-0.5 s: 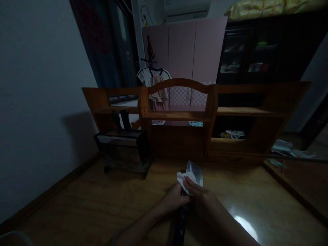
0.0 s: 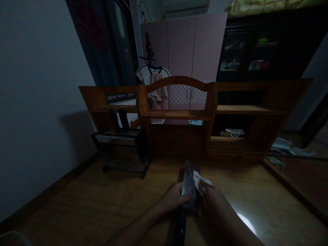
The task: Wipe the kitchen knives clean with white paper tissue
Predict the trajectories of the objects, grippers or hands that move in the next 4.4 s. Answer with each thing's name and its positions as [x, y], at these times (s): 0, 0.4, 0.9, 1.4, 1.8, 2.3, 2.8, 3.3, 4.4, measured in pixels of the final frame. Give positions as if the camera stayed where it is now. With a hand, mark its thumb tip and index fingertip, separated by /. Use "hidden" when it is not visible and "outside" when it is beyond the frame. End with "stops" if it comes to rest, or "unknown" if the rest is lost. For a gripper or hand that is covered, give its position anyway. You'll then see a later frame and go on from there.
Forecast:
white paper tissue: [200, 181] [199, 181] [186, 178] [187, 179] [199, 181] [184, 177] [190, 179] [194, 178] [199, 181]
right hand: [195, 192]/[187, 188] [197, 197]/[189, 186] [195, 200]/[183, 183] [193, 198]/[183, 183] [206, 195]/[194, 188] [194, 197]/[182, 181] [198, 195]/[187, 182] [200, 196]/[189, 182] [204, 197]/[194, 191]

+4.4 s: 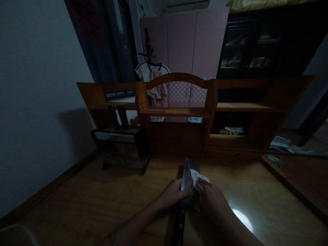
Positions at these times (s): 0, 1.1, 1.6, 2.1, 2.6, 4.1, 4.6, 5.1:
white paper tissue: [198, 178] [186, 173] [190, 174] [185, 174] stops
right hand: [203, 193]/[194, 187] [196, 194]/[184, 176] [199, 192]/[187, 176] [196, 193]/[184, 177] [197, 194]/[184, 176] [195, 191]/[184, 176] stops

